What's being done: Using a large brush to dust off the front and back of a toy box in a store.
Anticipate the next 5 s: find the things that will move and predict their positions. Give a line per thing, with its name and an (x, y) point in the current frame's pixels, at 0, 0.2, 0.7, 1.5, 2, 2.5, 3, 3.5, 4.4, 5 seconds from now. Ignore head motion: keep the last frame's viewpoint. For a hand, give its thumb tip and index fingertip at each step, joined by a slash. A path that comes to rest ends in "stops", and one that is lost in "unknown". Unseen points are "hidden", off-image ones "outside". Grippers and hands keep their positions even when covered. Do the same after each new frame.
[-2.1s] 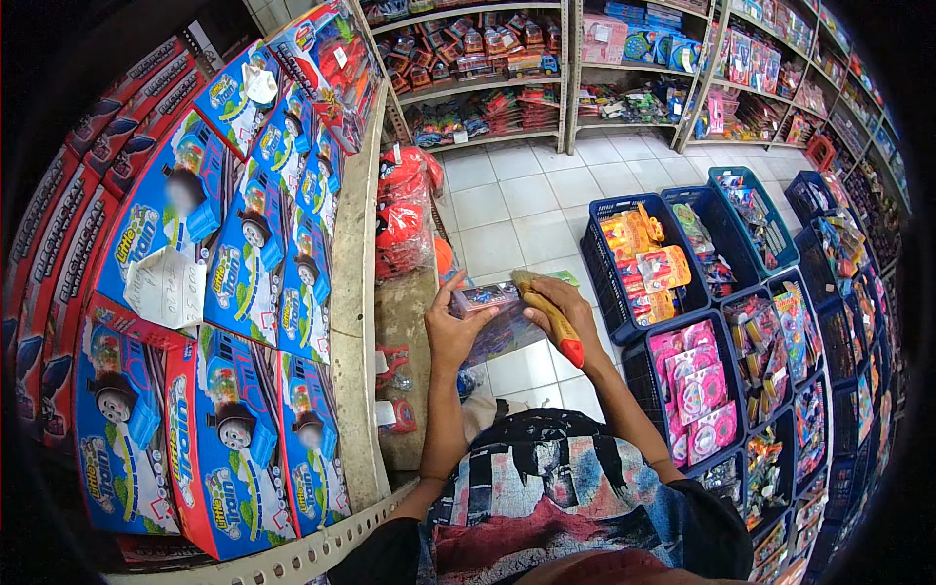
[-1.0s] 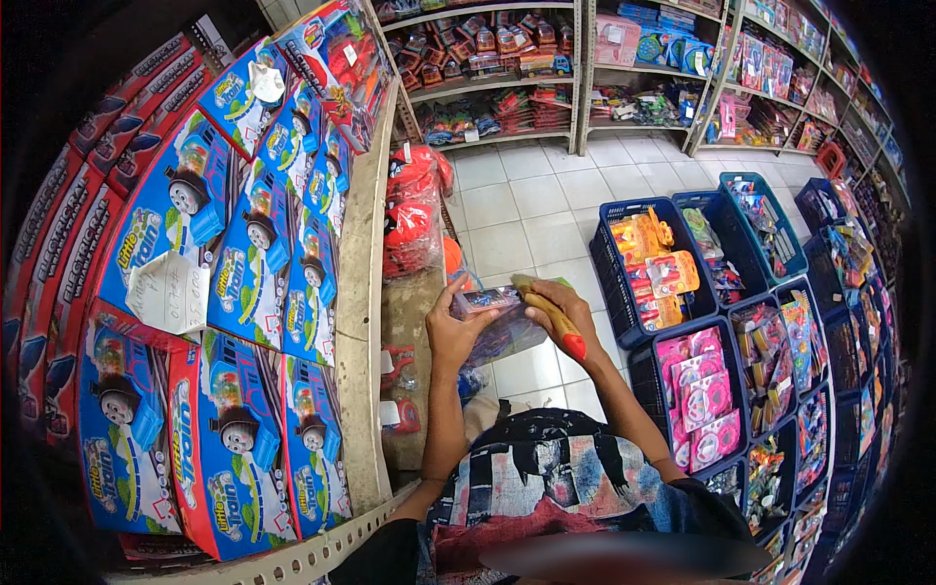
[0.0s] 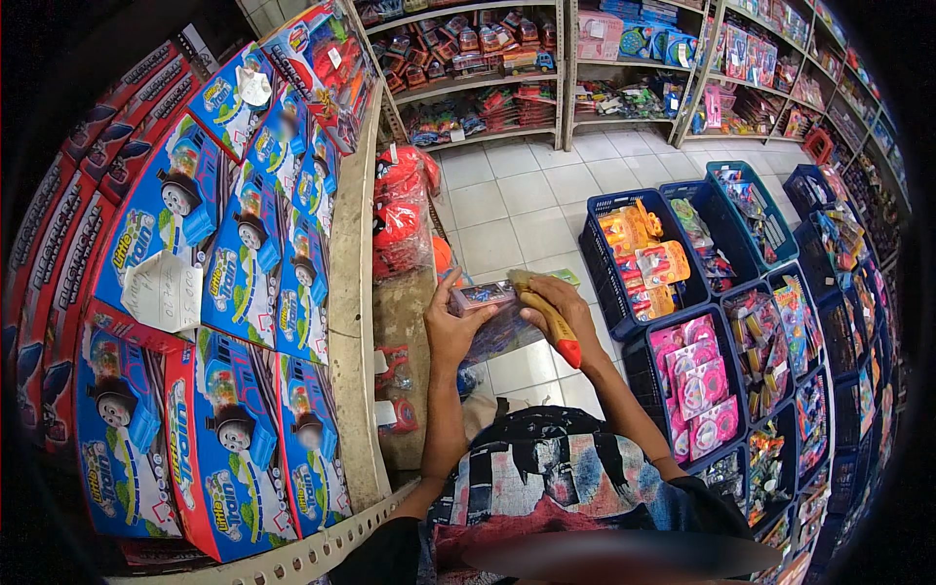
toy box with blue vehicle artwork: (500, 317) (499, 317) (498, 320) (499, 319) (500, 318) (504, 313) (529, 305) (564, 322) (510, 315) (511, 315)
large brush with red-tipped wooden handle: (547, 312) (546, 313) (543, 318) (533, 335) (538, 332) (558, 311) (644, 288) (657, 282) (570, 325) (566, 324)
left hand: (494, 308)/(462, 271) (492, 307)/(459, 271) (496, 310)/(461, 272) (494, 309)/(462, 267) (499, 308)/(461, 265) (492, 309)/(451, 264) (465, 301)/(439, 269) (502, 335)/(491, 290) (504, 307)/(448, 258) (510, 308)/(451, 258)

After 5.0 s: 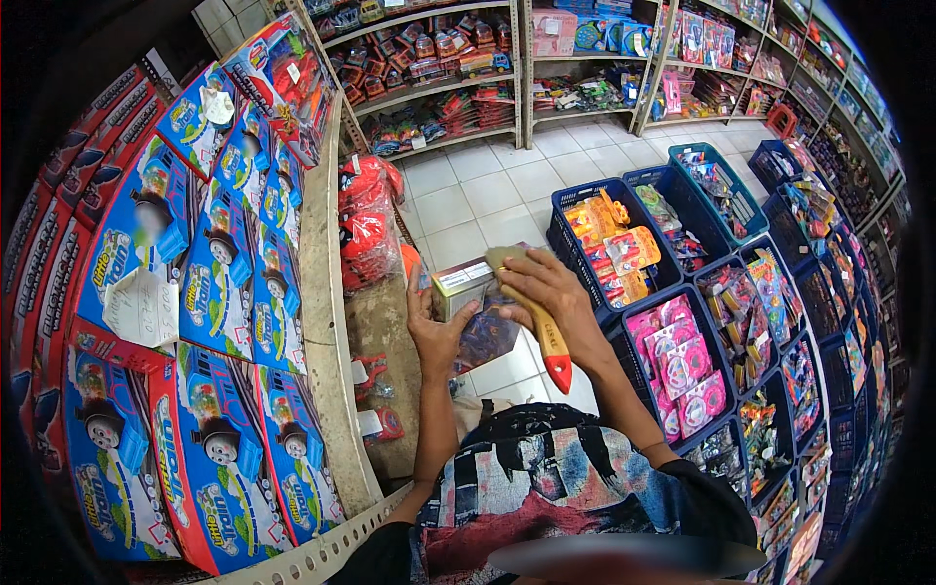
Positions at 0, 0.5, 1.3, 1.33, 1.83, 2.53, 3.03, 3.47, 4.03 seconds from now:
large brush with red-tipped wooden handle: (537, 313) (530, 320) (527, 331) (526, 332) (527, 331) (523, 330) (533, 318) stops
right hand: (502, 316)/(504, 278) (498, 324)/(499, 285) (492, 331)/(491, 288) (489, 335)/(487, 292) (489, 342)/(485, 296) (488, 336)/(482, 291) (497, 322)/(495, 284) stops

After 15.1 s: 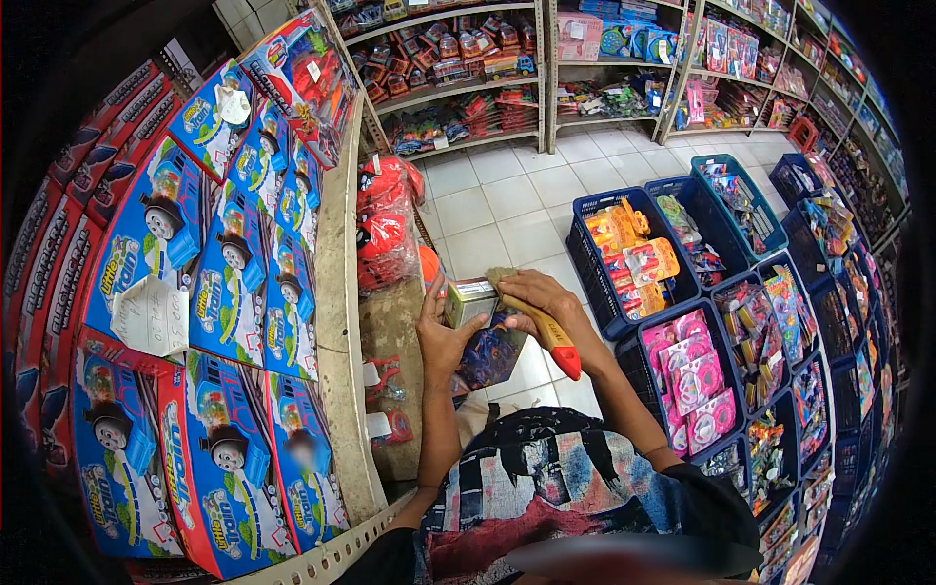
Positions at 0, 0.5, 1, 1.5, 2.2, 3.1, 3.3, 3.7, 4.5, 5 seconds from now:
left hand: (486, 317)/(443, 274) (488, 317)/(444, 275) (487, 317)/(443, 277) (486, 317)/(449, 279) (480, 317)/(446, 282) (493, 321)/(454, 281) stops

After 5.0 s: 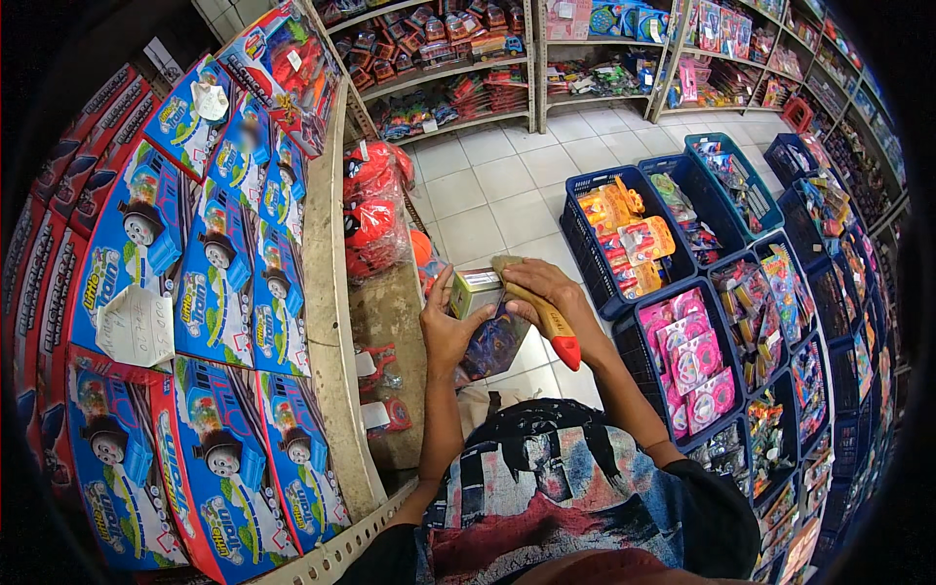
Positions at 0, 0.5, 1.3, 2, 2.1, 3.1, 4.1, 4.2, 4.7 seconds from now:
large brush with red-tipped wooden handle: (544, 309) (542, 309) (542, 311) (543, 306) (543, 306) (535, 302) (515, 299) (515, 297) (528, 296)
right hand: (508, 313)/(505, 275) (504, 316)/(503, 279) (504, 314)/(501, 278) (506, 307)/(508, 275) (507, 306)/(508, 275) (502, 304)/(502, 273) (486, 303)/(484, 274) (486, 302)/(485, 272) (500, 294)/(502, 262)

